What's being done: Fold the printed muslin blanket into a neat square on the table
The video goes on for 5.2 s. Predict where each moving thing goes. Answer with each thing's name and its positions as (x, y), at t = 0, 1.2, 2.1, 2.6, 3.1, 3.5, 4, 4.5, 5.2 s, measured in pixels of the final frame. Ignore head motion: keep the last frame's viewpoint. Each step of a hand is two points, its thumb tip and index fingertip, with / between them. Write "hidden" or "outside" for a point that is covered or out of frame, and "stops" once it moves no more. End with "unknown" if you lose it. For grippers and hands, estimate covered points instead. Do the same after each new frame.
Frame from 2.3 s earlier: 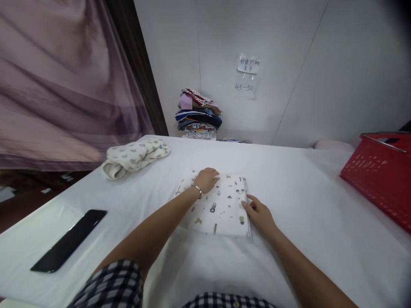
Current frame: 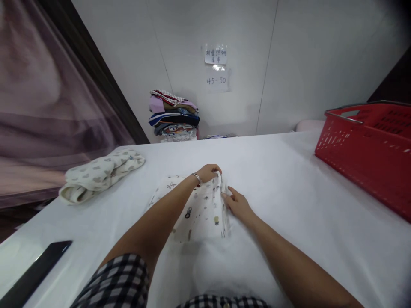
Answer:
left hand: (215, 175)/(222, 174) (217, 180)/(225, 179) (218, 178)/(224, 177) (219, 175)/(224, 172) (219, 176)/(225, 173) (220, 176)/(225, 172) (217, 204)/(215, 189) (218, 221)/(215, 202) (174, 212)/(170, 199)
right hand: (224, 195)/(226, 187) (223, 198)/(222, 190) (225, 197)/(223, 190) (222, 198)/(222, 191) (218, 205)/(226, 208) (221, 208)/(227, 211) (221, 206)/(228, 210) (224, 208)/(228, 210) (203, 240)/(204, 213)

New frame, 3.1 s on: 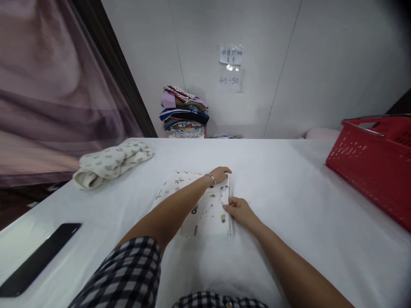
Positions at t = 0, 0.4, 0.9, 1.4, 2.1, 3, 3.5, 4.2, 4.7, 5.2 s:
left hand: (225, 176)/(231, 173) (226, 176)/(232, 173) (222, 204)/(220, 189) (222, 220)/(220, 201) (179, 207)/(176, 194) (167, 204)/(163, 205) (168, 208)/(164, 205) (174, 181)/(176, 177) (177, 174)/(177, 175) (181, 196)/(180, 183)
right hand: (223, 205)/(231, 209) (226, 208)/(232, 212) (226, 207)/(233, 211) (228, 208)/(232, 211) (206, 238)/(208, 211) (212, 216)/(218, 200) unknown

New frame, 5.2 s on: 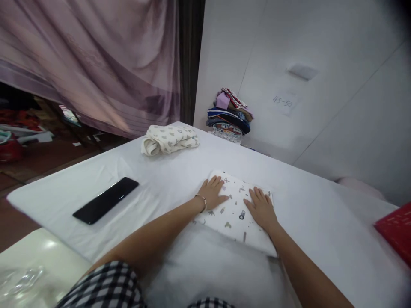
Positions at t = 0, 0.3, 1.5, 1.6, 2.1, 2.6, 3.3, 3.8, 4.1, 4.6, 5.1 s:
white printed muslin blanket: (236, 209) (236, 209) (238, 208) (237, 207) (230, 203) (226, 200) (222, 201) (232, 190) (240, 192) stops
left hand: (228, 194)/(225, 181) (228, 197)/(225, 183) (214, 193)/(208, 190) (214, 193)/(208, 189) (207, 184)/(203, 178) (211, 183)/(206, 176) (197, 191)/(188, 187) (218, 163)/(216, 157) (233, 175)/(229, 171) (234, 231)/(236, 208) (235, 229)/(239, 213)
right hand: (246, 201)/(250, 191) (242, 197)/(246, 186) (262, 208)/(270, 197) (267, 215)/(277, 205) (262, 217)/(274, 209) (261, 224)/(267, 214) (252, 190)/(254, 186) (264, 202)/(263, 199) (268, 204)/(265, 202) (268, 206)/(265, 205) (272, 209)/(272, 202)

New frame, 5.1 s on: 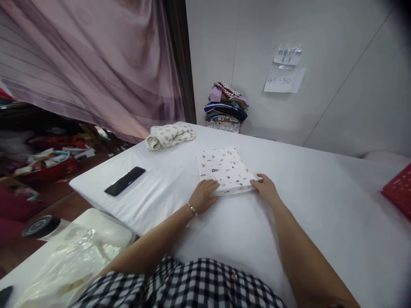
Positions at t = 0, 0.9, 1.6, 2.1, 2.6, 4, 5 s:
left hand: (217, 197)/(220, 185) (211, 186)/(204, 182) (209, 183)/(202, 179) (209, 184)/(202, 179) (210, 186)/(203, 181) (208, 187)/(203, 185) (209, 189)/(210, 187)
right hand: (253, 180)/(256, 176) (255, 178)/(257, 181) (253, 181)/(257, 185) (254, 177)/(258, 181) (253, 182)/(256, 185) (254, 182)/(254, 180) (252, 180)/(253, 177)

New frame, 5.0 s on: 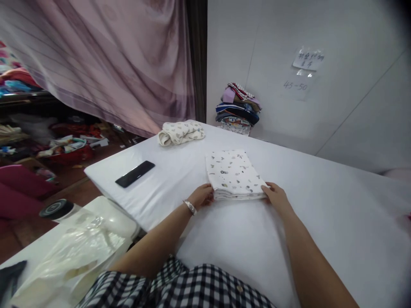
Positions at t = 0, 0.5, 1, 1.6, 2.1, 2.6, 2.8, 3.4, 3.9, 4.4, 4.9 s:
white printed muslin blanket: (234, 173) (231, 175) (228, 180) (225, 183) stops
left hand: (217, 190)/(217, 188) (212, 196)/(211, 189) (207, 199)/(206, 192) (202, 188)/(201, 187) (207, 194)/(204, 182) (204, 184)/(204, 175) (219, 171)/(217, 161) (225, 176)/(221, 165) (225, 177)/(222, 166) (199, 160)/(201, 159) (202, 162)/(203, 156)
right hand: (262, 186)/(263, 183) (258, 191)/(257, 185) (255, 190)/(257, 177) (231, 209)/(232, 190) (227, 178)/(231, 165) (229, 176)/(235, 168) (229, 176)/(235, 167) (233, 164)/(236, 156) (232, 164)/(237, 158) (233, 166)/(238, 159) (226, 163)/(231, 157)

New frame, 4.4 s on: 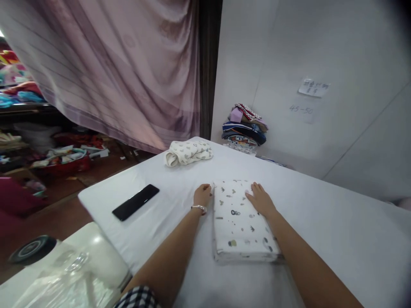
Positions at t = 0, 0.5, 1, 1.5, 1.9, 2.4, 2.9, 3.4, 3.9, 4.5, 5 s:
white printed muslin blanket: (241, 218) (241, 218) (241, 218) (241, 218) (241, 218) (241, 218) (241, 218) (246, 217) (222, 202) (219, 200) (218, 202)
left hand: (210, 186)/(211, 184) (212, 187)/(214, 181) (216, 179)/(214, 179) (215, 177)/(210, 174) (235, 197)/(231, 185) (235, 198)/(230, 186) (234, 197)/(230, 186) (223, 201)/(214, 195) (207, 185)/(203, 176) (228, 253)/(233, 223) (218, 245)/(232, 225)
right hand: (247, 194)/(251, 185) (240, 191)/(244, 182) (235, 193)/(239, 184) (236, 193)/(238, 185) (236, 193)/(237, 184) (247, 195)/(249, 187) (271, 217)/(275, 207) (276, 223)/(272, 226) (253, 257)/(245, 250) (259, 223)/(256, 219) (261, 198)/(259, 190)

